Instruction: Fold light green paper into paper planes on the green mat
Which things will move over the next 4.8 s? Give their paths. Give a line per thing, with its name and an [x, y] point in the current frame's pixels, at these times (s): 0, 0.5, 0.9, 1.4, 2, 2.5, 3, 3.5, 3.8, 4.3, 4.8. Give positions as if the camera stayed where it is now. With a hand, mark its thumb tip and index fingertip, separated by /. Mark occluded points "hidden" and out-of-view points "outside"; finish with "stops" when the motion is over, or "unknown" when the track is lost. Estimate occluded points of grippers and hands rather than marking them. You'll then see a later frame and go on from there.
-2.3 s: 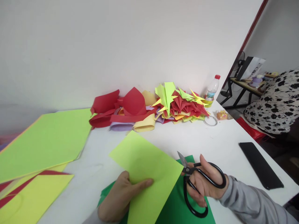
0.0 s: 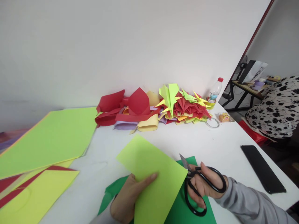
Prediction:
light green folded paper: [154, 175] [154, 175] [155, 176] [154, 176] [155, 177] [157, 179] [156, 178] [159, 180] stops
left hand: [163, 174]/[161, 169] [163, 180]/[160, 170] [164, 180]/[161, 171] [163, 180]/[160, 170] [165, 182]/[162, 173] [166, 183]/[165, 174] [165, 183]/[164, 174] [161, 173]/[162, 171] [163, 177]/[164, 174] stops
right hand: [198, 159]/[178, 185] [200, 159]/[187, 193] [201, 161]/[193, 197] [200, 159]/[178, 178] [199, 163]/[187, 192] [198, 161]/[183, 192] [199, 158]/[184, 186] [198, 160]/[186, 196] [197, 162]/[176, 182] [197, 159]/[179, 182] [200, 157]/[178, 176]

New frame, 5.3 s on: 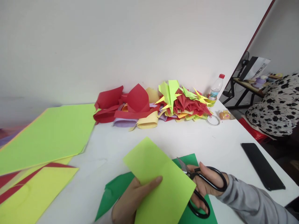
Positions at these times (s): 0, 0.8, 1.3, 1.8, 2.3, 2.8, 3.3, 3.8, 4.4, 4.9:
light green folded paper: [161, 180] [162, 180] [164, 180] [164, 181] [164, 181] [166, 185] [167, 185] [166, 185] [167, 186] [168, 189]
left hand: [165, 177]/[167, 175] [166, 179]/[168, 177] [167, 181]/[169, 178] [168, 180]/[170, 175] [167, 179]/[169, 177] [164, 174]/[167, 172] [165, 176]/[167, 169] [165, 175]/[166, 170] [167, 177]/[168, 172] [167, 177]/[169, 177]
right hand: [197, 160]/[176, 183] [201, 161]/[187, 194] [205, 159]/[177, 176] [207, 154]/[181, 174] [209, 154]/[182, 172] [207, 159]/[179, 176] [201, 154]/[175, 178] [206, 154]/[176, 173] [207, 159]/[176, 180] [198, 154]/[176, 185]

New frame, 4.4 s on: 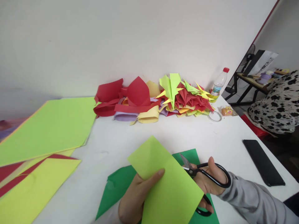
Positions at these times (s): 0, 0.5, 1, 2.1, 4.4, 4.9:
light green folded paper: [168, 180] [168, 182] [168, 182] [168, 181] [172, 185] [170, 184]
left hand: [168, 171]/[168, 166] [167, 171]/[169, 171] [168, 172]/[170, 172] [167, 171]/[168, 165] [169, 174]/[171, 167] [169, 174]/[170, 168]
right hand: [208, 154]/[177, 174] [199, 149]/[176, 179] [199, 154]/[178, 181] [202, 148]/[174, 172] [209, 153]/[174, 170] unknown

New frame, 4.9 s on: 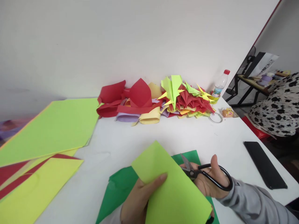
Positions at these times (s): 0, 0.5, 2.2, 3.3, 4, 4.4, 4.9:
left hand: [170, 175]/[171, 169] [170, 175]/[171, 168] [169, 172]/[169, 166] [169, 173]/[169, 169] [170, 173]/[170, 169] [170, 173]/[168, 167] [171, 172]/[173, 163]

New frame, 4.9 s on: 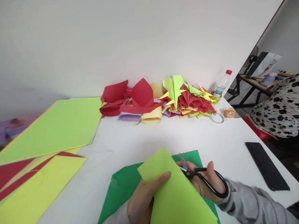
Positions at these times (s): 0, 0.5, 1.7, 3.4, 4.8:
light green folded paper: [174, 189] [173, 189] [173, 191] [127, 162] [152, 159]
black-handled scissors: [196, 177] [196, 176] [194, 177] [202, 165] hidden
left hand: [173, 172]/[174, 163] [172, 173]/[173, 167] [167, 167]/[172, 163] [137, 181]/[151, 170] [166, 158]/[172, 155]
right hand: [209, 160]/[174, 167] [210, 160]/[175, 165] [206, 158]/[175, 167] [206, 146]/[184, 150] unknown

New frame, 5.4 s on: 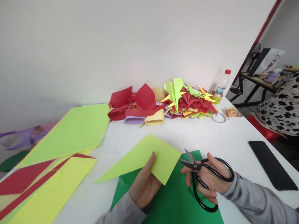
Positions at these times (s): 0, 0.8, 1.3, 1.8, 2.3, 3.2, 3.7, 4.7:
light green folded paper: [147, 157] [154, 159] [153, 160] [153, 159] [155, 159] [158, 160] [158, 161] [159, 162]
left hand: [158, 153]/[165, 149] [171, 163]/[170, 155] [172, 164]/[171, 158] [171, 164]/[170, 158] [172, 166]/[171, 161] [174, 169]/[175, 166] [173, 170]/[175, 166] [176, 171]/[178, 170]
right hand: [203, 151]/[183, 175] [202, 151]/[184, 174] [209, 150]/[190, 177] [210, 150]/[192, 180] [209, 150]/[191, 186] [208, 150]/[184, 170] [206, 149]/[183, 164] [212, 151]/[185, 162]

